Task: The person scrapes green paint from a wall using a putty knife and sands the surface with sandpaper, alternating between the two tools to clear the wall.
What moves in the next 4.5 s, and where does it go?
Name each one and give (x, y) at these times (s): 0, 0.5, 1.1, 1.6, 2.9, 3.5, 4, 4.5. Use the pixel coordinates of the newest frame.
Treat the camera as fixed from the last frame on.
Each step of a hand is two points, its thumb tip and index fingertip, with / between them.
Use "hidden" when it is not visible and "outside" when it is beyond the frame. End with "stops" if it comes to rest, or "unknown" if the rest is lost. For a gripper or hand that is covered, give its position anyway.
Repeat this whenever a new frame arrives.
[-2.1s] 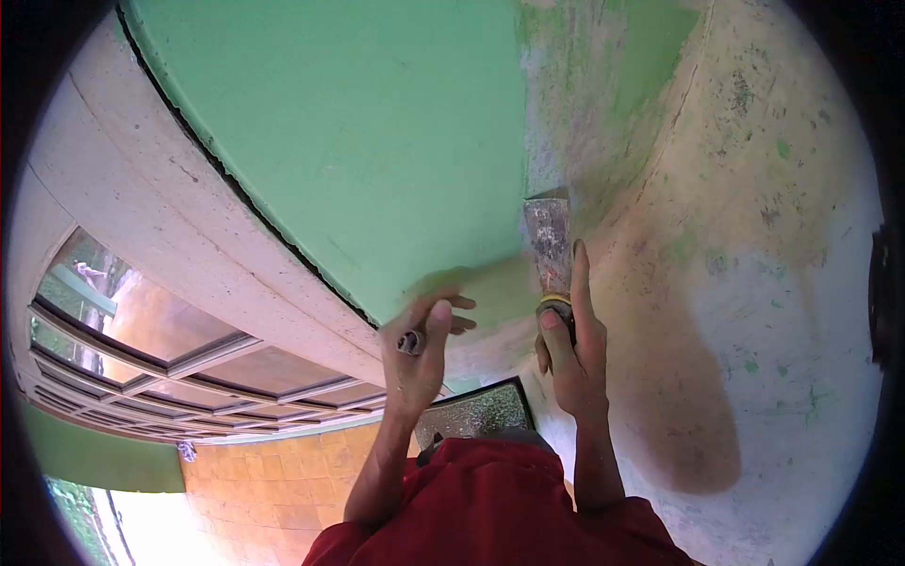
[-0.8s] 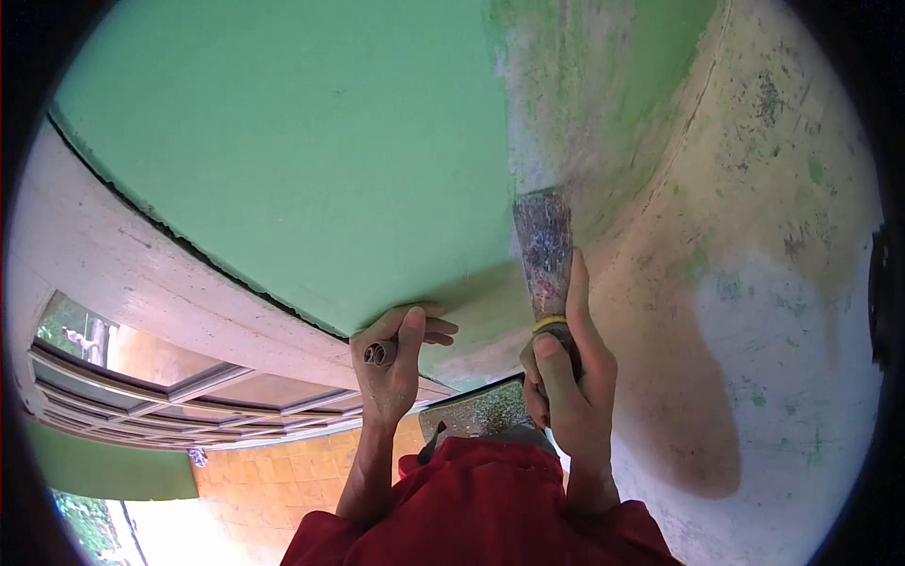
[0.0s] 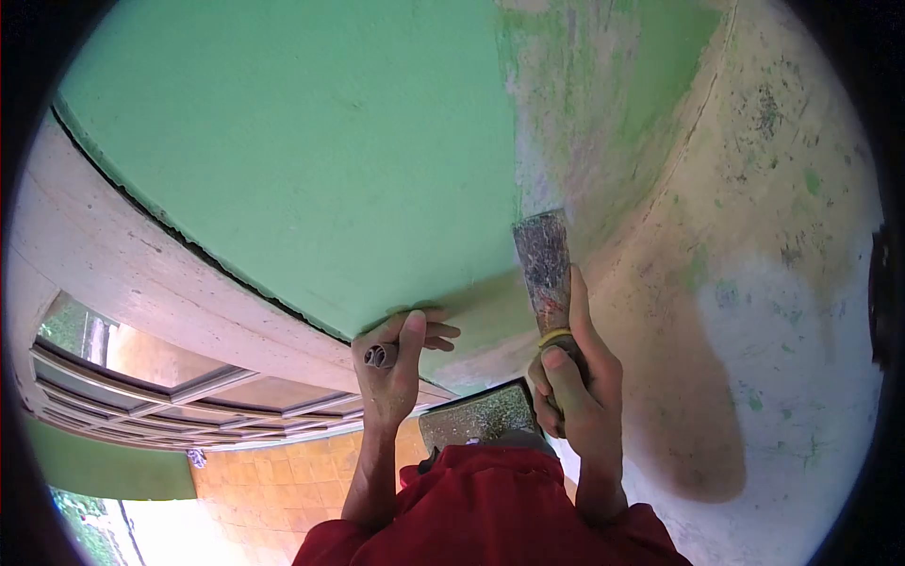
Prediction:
putty knife with black and yellow handle: (552, 311) (567, 275) (493, 370) (422, 397) (345, 352) (351, 354) stops
rolled brown sandpaper: (380, 357) (377, 358) (439, 403) (416, 417) (655, 205) (630, 161) (653, 173) (645, 214)
left hand: (418, 311)/(440, 316) (415, 319)/(434, 320) (469, 396)/(480, 384) (433, 395)/(456, 396) (378, 335)/(365, 369) (379, 334)/(372, 367) (382, 332)/(372, 365) (388, 335)/(376, 369)
right hand: (552, 354)/(570, 282) (560, 330)/(586, 248) (494, 410)/(501, 357) (457, 454)/(452, 406) (609, 247)/(666, 204) (605, 217)/(645, 161) (610, 227)/(660, 185) (614, 253)/(653, 220)

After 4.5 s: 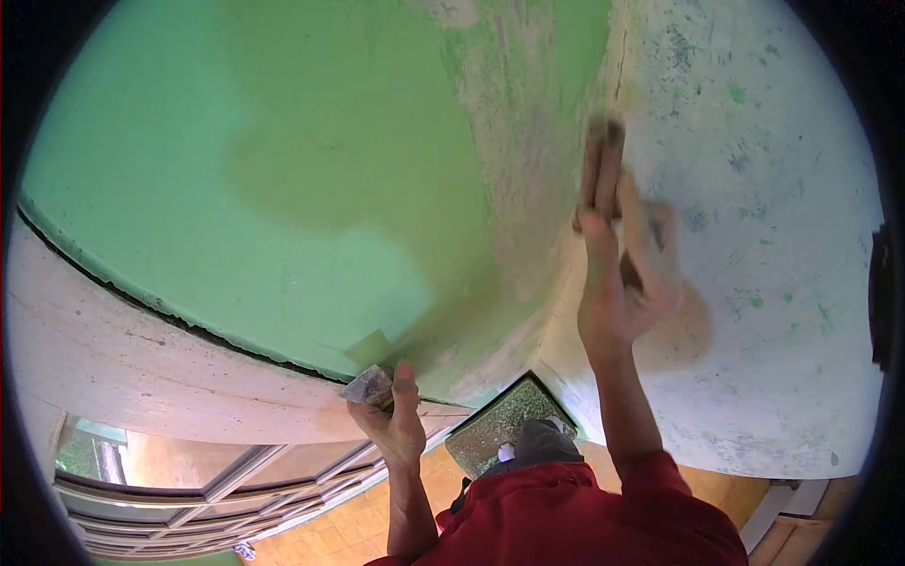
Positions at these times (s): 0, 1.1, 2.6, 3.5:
putty knife with black and yellow handle: (375, 392) (403, 377) (565, 352) (576, 346)
rolled brown sandpaper: (601, 173) (553, 345) (324, 162) (494, 56)
left hand: (400, 365)/(399, 402) (428, 367)/(442, 394) (353, 246)/(324, 199) (527, 74)/(556, 36)
right hand: (585, 216)/(610, 175) (558, 359)/(552, 336) (577, 388)/(572, 370) (588, 376)/(583, 361)

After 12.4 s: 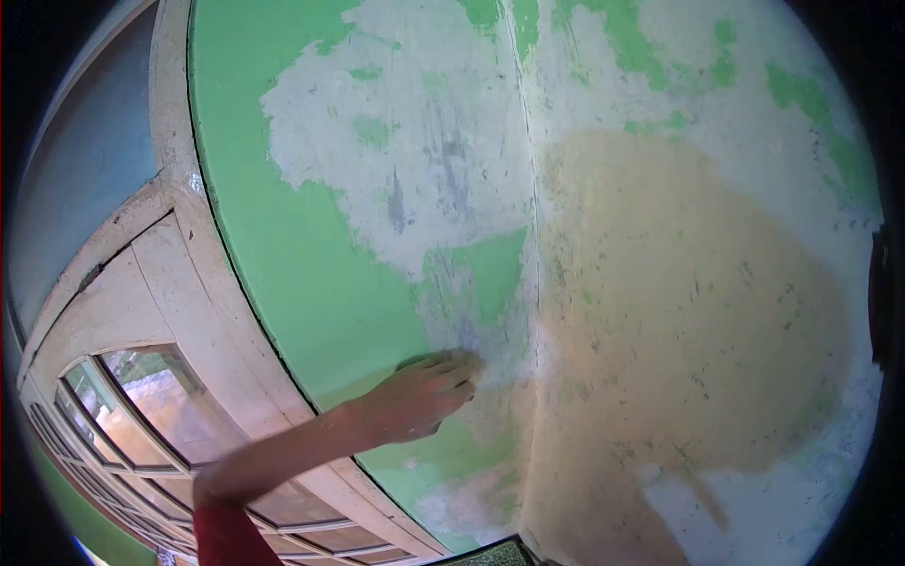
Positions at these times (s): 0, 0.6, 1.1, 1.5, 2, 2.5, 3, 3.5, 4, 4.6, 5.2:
putty knife with black and yellow handle: hidden (519, 162) (519, 144) (519, 138) (508, 125) (503, 112) (498, 144) (408, 138) (351, 72) stops
rolled brown sandpaper: hidden (414, 523) (410, 513) (419, 516) (403, 508) (404, 501) (398, 454) (383, 445) stops
left hand: (453, 400)/(467, 384) (434, 526)/(438, 519) (425, 516)/(428, 509) (433, 519)/(439, 515) (416, 511)/(422, 507) (416, 503)/(420, 499) (394, 460)/(399, 457) (383, 454)/(386, 447) stops
right hand: outside/(542, 559) (533, 195)/(538, 160) (530, 175)/(538, 153) (527, 156)/(541, 136) (513, 147)/(533, 135) (508, 136)/(519, 118) (511, 170)/(515, 140) (434, 174)/(399, 99) (393, 102)/(344, 53) (390, 99)/(340, 56) (395, 96)/(350, 56)

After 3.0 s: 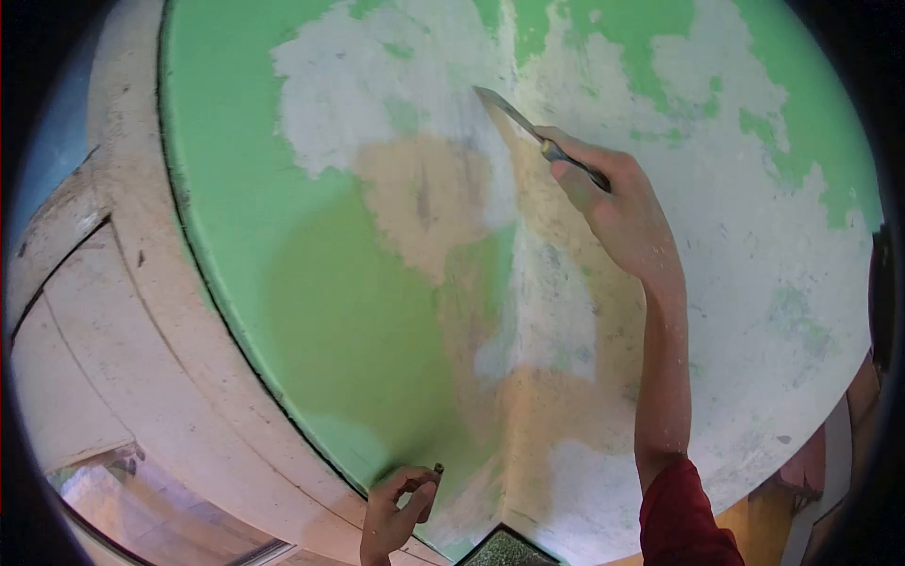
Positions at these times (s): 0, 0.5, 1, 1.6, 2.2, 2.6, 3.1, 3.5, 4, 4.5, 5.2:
putty knife with black and yellow handle: (542, 141) (471, 126) (423, 41) (423, 43) (426, 42) (435, 60) (445, 47) (447, 15) (429, 503) (405, 490) (369, 323)
rolled brown sandpaper: (434, 477) (415, 475) (415, 476) (415, 477) (417, 478) (416, 477) (415, 481) (412, 487) hidden hidden (431, 387)
left hand: (433, 485)/(435, 480) (420, 484)/(420, 476) (424, 483)/(425, 477) (423, 485)/(424, 481) (423, 484)/(424, 477) (424, 487)/(424, 482) (421, 491)/(421, 484) (418, 493)/(419, 489) (416, 537)/(440, 534) (411, 513)/(436, 507) (406, 351)/(405, 349)
right hand: (565, 166)/(549, 139) (507, 165)/(459, 84) (487, 85)/(409, 18) (500, 82)/(409, 20) (508, 81)/(417, 23) (507, 91)/(424, 28) (516, 75)/(430, 20) (497, 50)/outside (446, 528)/(420, 493) (444, 521)/(417, 489) (459, 407)/(450, 369)

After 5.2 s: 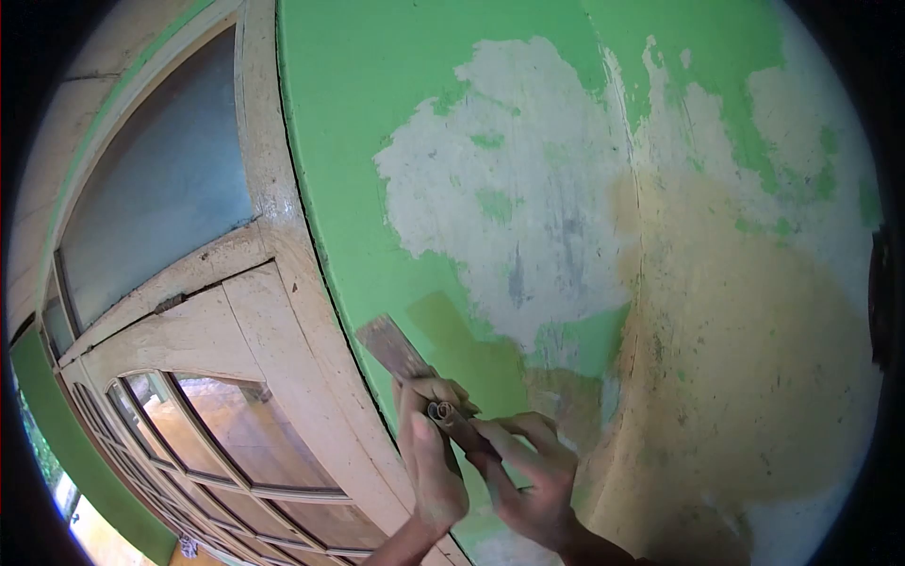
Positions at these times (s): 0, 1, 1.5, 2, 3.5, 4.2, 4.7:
putty knife with black and yellow handle: (413, 374) (433, 162) (438, 114) (441, 155) (440, 139) (384, 76) (423, 148)
rolled brown sandpaper: (461, 432) (562, 168) (568, 166) (576, 179) (589, 182) stops
left hand: (417, 400)/(444, 398) (390, 188)/(430, 131) (406, 130)/(449, 91) (408, 176)/(446, 127) (405, 172)/(412, 161) (387, 97)/(390, 44) (383, 176)/(412, 136)
right hand: (481, 455)/(477, 425) (573, 190)/(574, 156) (576, 187)/(578, 154) (586, 196)/(587, 165) (601, 203)/(601, 167) (596, 203)/(601, 174) (599, 208)/(603, 179)

